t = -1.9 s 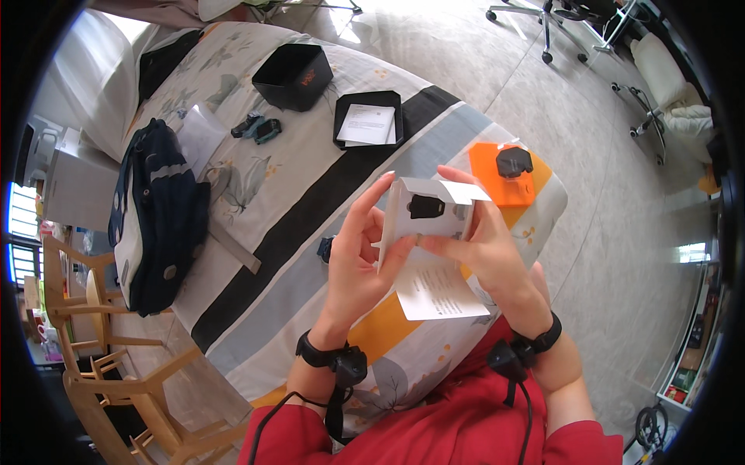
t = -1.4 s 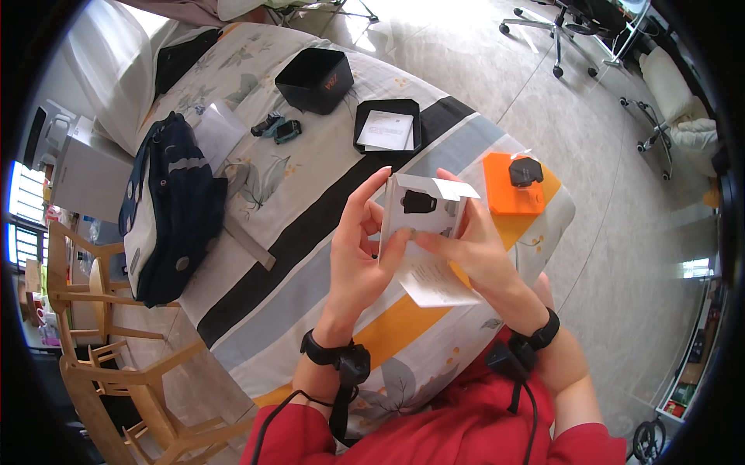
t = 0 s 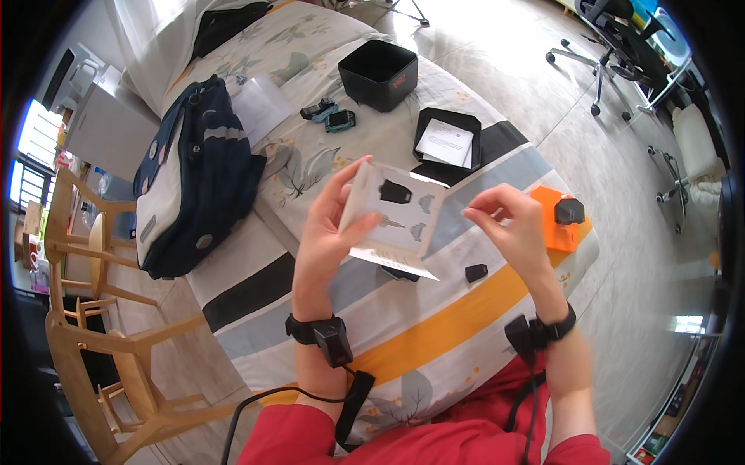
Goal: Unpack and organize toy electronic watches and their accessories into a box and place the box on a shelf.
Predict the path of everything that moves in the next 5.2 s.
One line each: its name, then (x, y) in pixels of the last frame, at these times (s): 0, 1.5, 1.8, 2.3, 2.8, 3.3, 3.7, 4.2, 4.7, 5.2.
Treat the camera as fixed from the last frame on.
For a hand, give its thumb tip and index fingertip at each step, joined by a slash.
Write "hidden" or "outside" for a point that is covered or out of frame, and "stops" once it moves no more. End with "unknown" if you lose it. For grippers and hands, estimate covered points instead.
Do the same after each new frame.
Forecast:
small white cardboard accessory box: (393, 212) (445, 250) (445, 250) (439, 247) (442, 242) (441, 242) (438, 240) (410, 220) (419, 227) (432, 241)
small black plastic cover: (476, 272) (476, 272) (476, 272) (476, 272) (476, 272) (476, 272) (476, 272) (476, 272) (476, 281) (437, 223)
tiny gray-blue plastic piece: (466, 212) hidden hidden hidden hidden hidden (468, 230) (493, 246) (493, 244) hidden
left hand: (381, 217)/(367, 158) (434, 256)/(440, 194) (434, 259)/(442, 195) (430, 249)/(433, 186) (429, 248)/(433, 187) (427, 247)/(434, 190) (423, 243)/(427, 186) (395, 220)/(387, 166) (403, 227)/(400, 170) (415, 242)/(421, 182)
right hand: (465, 217)/(471, 212) (485, 252)/(486, 256) (485, 244)/(483, 245) (476, 241)/(481, 247) (479, 235)/(487, 241) (472, 236)/(482, 239) (473, 237)/(482, 237) (497, 254)/(500, 249) (479, 284)/(481, 272) (465, 224)/(463, 218)

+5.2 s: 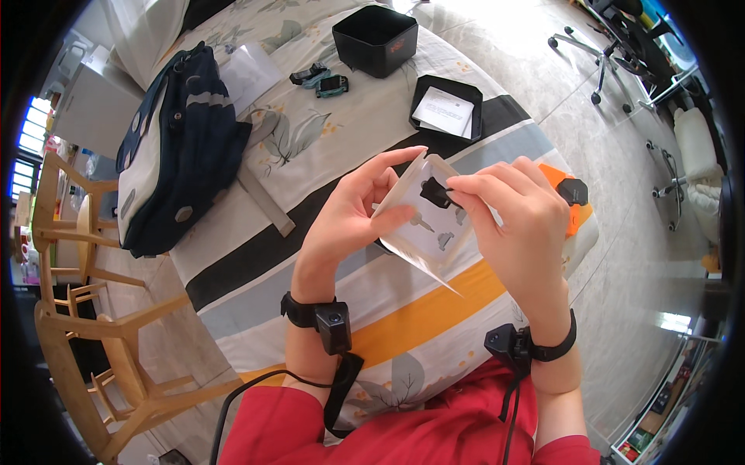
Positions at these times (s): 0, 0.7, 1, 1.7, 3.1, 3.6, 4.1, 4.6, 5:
small white cardboard accessory box: (428, 214) (429, 216) (429, 212) (437, 212) (454, 220) (459, 215) (468, 220) (464, 222) (449, 232)
small black plastic cover: (436, 193) (438, 194) (438, 191) (442, 192) (457, 205) hidden hidden hidden hidden
left hand: (411, 214)/(419, 149) (418, 220)/(425, 157) (419, 219)/(425, 155) (421, 215)/(425, 152) (441, 218)/(441, 146) (439, 215)/(443, 206) (445, 209)/(456, 178) (442, 206)/(453, 172) (429, 176)/(440, 181)
right hand: (467, 195)/(465, 188) (460, 194)/(451, 179) (456, 201)/(456, 193) (464, 201)/(485, 146) (479, 223)/(477, 183) (504, 231)/(478, 210) (488, 229)/(485, 208) (485, 229)/(484, 214) (466, 237)/(473, 229)

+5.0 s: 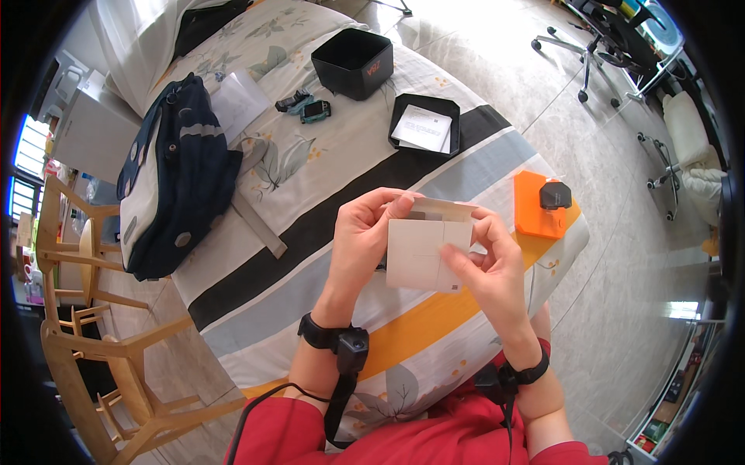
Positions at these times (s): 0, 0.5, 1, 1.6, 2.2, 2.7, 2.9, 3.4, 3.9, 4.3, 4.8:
small white cardboard accessory box: (430, 246) (445, 244) (441, 249) (463, 240) (486, 243) (489, 254) (486, 258) (487, 257) (485, 256) (465, 251) (381, 183)
left hand: (406, 194)/(419, 198) (424, 218)/(434, 202) (430, 211)/(418, 196) (481, 291)/(454, 194) (491, 284)/(477, 212) (494, 293)/(477, 234) (489, 295)/(467, 244) (493, 292)/(465, 244) (493, 291)/(481, 227) (486, 284)/(479, 201) (365, 188)/(358, 193)
right hand: (446, 250)/(453, 241) (469, 240)/(480, 191) (449, 250)/(461, 209) (474, 240)/(488, 208) (483, 237)/(500, 204) (490, 243)/(506, 208) (490, 248)/(503, 211) (492, 249)/(498, 195) (489, 242)/(487, 186) (473, 247)/(471, 215) (448, 169)/(452, 154)

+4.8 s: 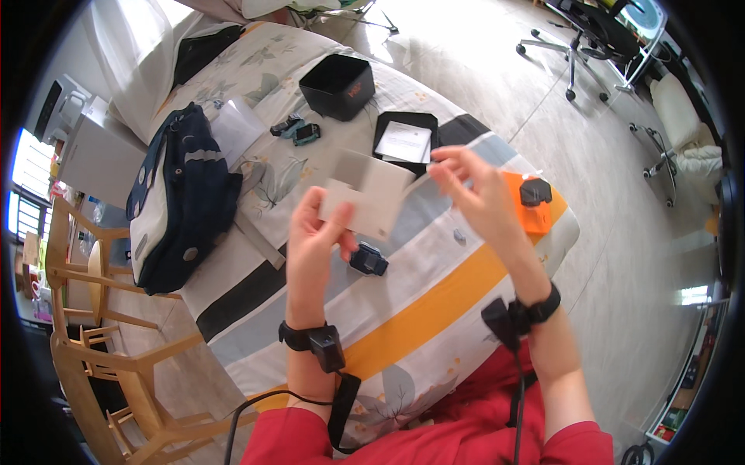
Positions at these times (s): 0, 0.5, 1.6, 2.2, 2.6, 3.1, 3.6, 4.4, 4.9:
small white cardboard accessory box: (365, 194) (315, 187) (320, 180) (353, 183) (367, 185) stops
shallow black box base tray: (405, 139) (410, 142) (382, 172) (361, 188) stops
orange display stand with black mount: (527, 202) (527, 202) (527, 202) (527, 202) (527, 202) (527, 202) (527, 202) (525, 202) (458, 169)
left hand: (351, 199)/(346, 205) (303, 192)/(304, 200) (309, 188)/(310, 183) (350, 199)/(337, 190) (354, 201)/(353, 189) (351, 206)/(350, 190) (357, 208)/(356, 191) (360, 212)/(345, 172) (384, 228)/(337, 171)
right hand: (426, 178)/(432, 164) (421, 164)/(423, 128) (405, 145)/(395, 142) (372, 204)/(365, 171) (380, 212)/(384, 185) (546, 231)/(573, 170) (474, 243)/(477, 227) (512, 201)/(547, 174) (476, 160)/(478, 121)

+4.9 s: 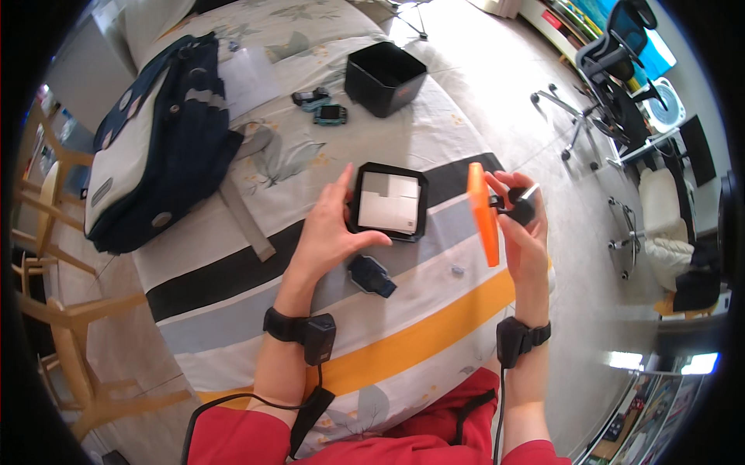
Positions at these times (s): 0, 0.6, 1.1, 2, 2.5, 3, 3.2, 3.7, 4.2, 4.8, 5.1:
tiny gray-blue plastic piece: (458, 271) (458, 271) (458, 271) (458, 271) (458, 271) (458, 271) (458, 271) (458, 271) (453, 284) (390, 174) hidden
shallow black box base tray: (388, 202) (350, 220) (344, 224) (351, 212) (350, 209) hidden hidden hidden hidden hidden hidden
orange display stand with black mount: (491, 212) (381, 198) (380, 201) (387, 202) (385, 197) (388, 208) (390, 213) (389, 220) (376, 192) stops
left hand: (387, 244)/(350, 166) (384, 246)/(361, 176) (385, 245)/(360, 173) (369, 220)/(356, 190) (369, 213)/(357, 192) (369, 209)/(366, 199) (370, 209)/(369, 204) (365, 216)/(366, 211) (349, 193)/(345, 194) (353, 198)/(337, 189) (353, 201)/(337, 192)
right hand: (511, 210)/(519, 171) (402, 202)/(383, 169) (403, 208)/(389, 173) (430, 201)/(439, 163) (405, 216)/(397, 216) (412, 183)/(401, 190) (398, 182)/(394, 194) (370, 190)/(375, 200) (454, 281)/(463, 274) (400, 166)/(399, 174) (330, 117)/(345, 104)

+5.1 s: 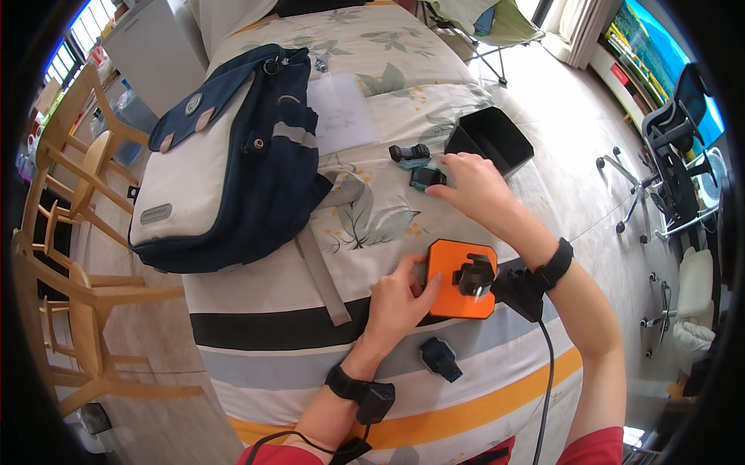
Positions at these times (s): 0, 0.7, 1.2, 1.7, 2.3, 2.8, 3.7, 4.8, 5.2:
teal toy watch body: (428, 179) (508, 245) (493, 277) (487, 278) (479, 275) (479, 275) (476, 274) (481, 266) (481, 266)
teal toy car chassis: (410, 156) (410, 156) (410, 156) (410, 156) (410, 156) (374, 150) (414, 260) (436, 263) (414, 247)
left hand: (438, 276)/(422, 260) (436, 270)/(420, 257) (435, 271)/(421, 259) (430, 270)/(416, 257) (399, 188)/(398, 173) (387, 160)/(376, 141) (412, 244)/(410, 238) (449, 296)/(441, 237) (425, 259)/(421, 235)
right hand: (430, 181)/(446, 169) (510, 246)/(499, 235) (497, 269)/(499, 247) (499, 264)/(494, 252) (503, 257)/(486, 245) (498, 258)/(479, 244) (477, 275)/(474, 252) (495, 267)/(491, 244) (492, 266)/(492, 242)

